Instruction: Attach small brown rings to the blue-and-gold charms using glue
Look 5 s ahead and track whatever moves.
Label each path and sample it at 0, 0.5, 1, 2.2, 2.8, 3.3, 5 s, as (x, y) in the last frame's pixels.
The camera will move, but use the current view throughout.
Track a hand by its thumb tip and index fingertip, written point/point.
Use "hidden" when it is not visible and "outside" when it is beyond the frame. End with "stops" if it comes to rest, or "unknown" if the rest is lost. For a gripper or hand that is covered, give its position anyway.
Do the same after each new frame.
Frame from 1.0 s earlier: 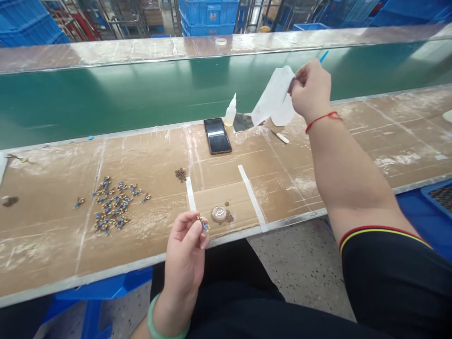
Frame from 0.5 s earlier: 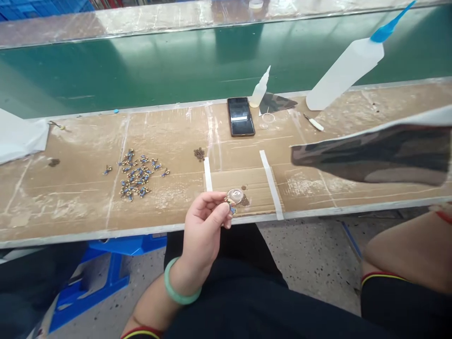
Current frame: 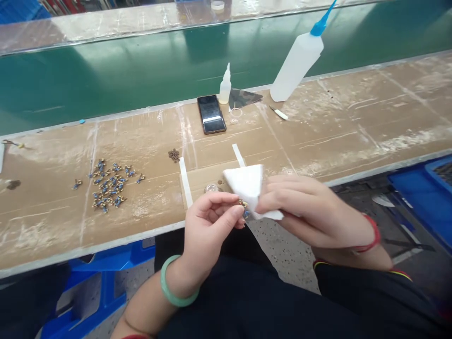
white cloth scrap: (258, 120) (238, 185) (227, 184) (239, 186) (266, 205) (264, 214) (268, 234)
blue-and-gold charm: (244, 209) (253, 199) (247, 200) (252, 202) stops
left hand: (254, 203)/(237, 201) (248, 200)/(257, 198) (246, 198)/(252, 201) (248, 198)/(257, 205) (266, 202)/(246, 194) (263, 202)/(252, 200) (271, 200)/(246, 200)

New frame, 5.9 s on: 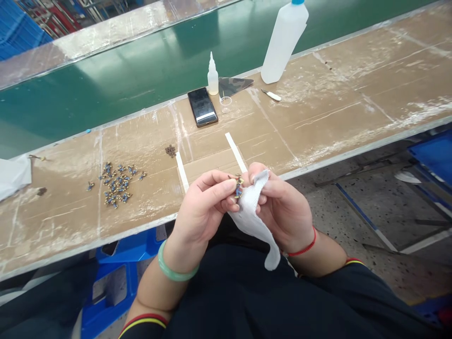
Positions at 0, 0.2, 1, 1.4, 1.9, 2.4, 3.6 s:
white cloth scrap: (252, 215) (254, 215) (287, 233) (282, 190) (272, 107) (243, 87) (243, 87)
blue-and-gold charm: (239, 189) (240, 189) (267, 138) stops
left hand: (252, 183)/(229, 191) (254, 181)/(230, 191) (274, 139)/(271, 136) (285, 203)/(271, 203) (252, 235)/(263, 205) (135, 196)/(143, 193) (168, 163)/(173, 163)
right hand: (254, 182)/(264, 196) (257, 183)/(260, 192) (330, 231)/(311, 227) (351, 192)/(347, 193) (274, 107)/(274, 109) (242, 107)/(245, 108) (239, 171)/(241, 165)

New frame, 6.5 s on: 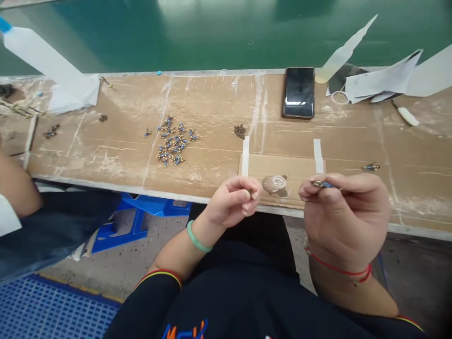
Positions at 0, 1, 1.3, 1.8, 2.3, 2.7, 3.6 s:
blue-and-gold charm: (322, 185) (285, 182) (278, 182) (276, 182) (280, 189) (280, 189) (266, 218)
small brown ring: (252, 196) (236, 178) (236, 180) (235, 178) (236, 178) (236, 179) (261, 219)
left hand: (255, 195)/(248, 197) (238, 180)/(239, 177) (238, 181)/(237, 184) (238, 181)/(240, 179) (239, 183)/(240, 177) (240, 184)/(240, 181) (263, 229)/(265, 225)
right hand: (310, 187)/(320, 183) (287, 177)/(283, 185) (281, 178)/(276, 184) (279, 178)/(276, 185) (286, 183)/(278, 188) (287, 183)/(280, 189) (283, 232)/(273, 212)

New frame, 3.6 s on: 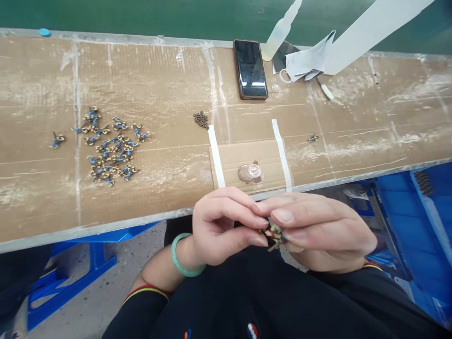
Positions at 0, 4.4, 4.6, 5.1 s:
blue-and-gold charm: (275, 234) (313, 137) stops
blue-and-gold charm: hidden (200, 215) (245, 223) (290, 196)
left hand: (274, 246)/(271, 238) (197, 216)/(185, 216) (251, 225)/(226, 219) (221, 144)/(216, 151)

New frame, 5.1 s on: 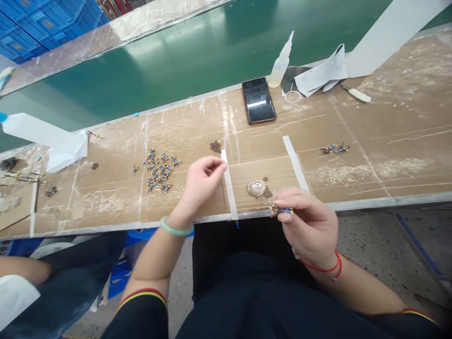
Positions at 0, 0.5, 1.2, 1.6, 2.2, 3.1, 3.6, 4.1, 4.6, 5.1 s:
blue-and-gold charm: (282, 210) (301, 199) (351, 185) (326, 174) (321, 177) (270, 188) (265, 186) (264, 189) stops
small brown ring: hidden hidden (312, 238) (314, 227) (318, 235) (224, 203) (211, 196) (218, 201) stops
left hand: (230, 165)/(228, 170) (219, 153)/(221, 158) (322, 239)/(309, 239) (317, 228)/(315, 229) (327, 243)/(314, 242) (227, 204)/(226, 211) (208, 191)/(216, 207) (216, 199)/(221, 210) (218, 198)/(221, 210) (221, 200)/(224, 211)
right hand: (272, 213)/(272, 207) (292, 200)/(290, 194) (344, 185)/(336, 174) (332, 169)/(314, 165) (325, 170)/(306, 170) (263, 186)/(261, 187) (261, 187)/(259, 185) (260, 189)/(257, 188) (257, 189)/(255, 188) (262, 192)/(259, 191)

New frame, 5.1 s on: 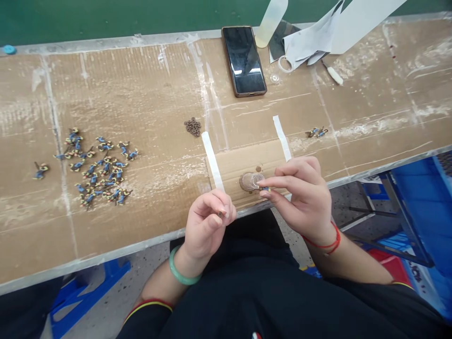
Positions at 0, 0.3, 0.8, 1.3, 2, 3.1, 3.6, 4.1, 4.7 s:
blue-and-gold charm: (263, 187) (311, 210) hidden hidden hidden (310, 172) (353, 140) stops
blue-and-gold charm: hidden hidden hidden hidden hidden hidden hidden (195, 228) (272, 227)
small brown ring: (222, 215) (259, 218) (297, 249) (304, 249) (305, 241) hidden hidden hidden hidden
left hand: (227, 218)/(224, 224) (264, 227)/(257, 220) (309, 265)/(292, 250) (308, 262)/(304, 255) (304, 255)/(323, 247) (272, 228)/(268, 178) (127, 197)/(121, 205) (204, 229)/(190, 230) (280, 235)/(254, 226)
right hand: (261, 188)/(258, 187) (306, 210)/(291, 205) (321, 262)/(325, 255) (319, 261)/(321, 253) (312, 251)/(328, 246) (298, 170)/(304, 160) unknown

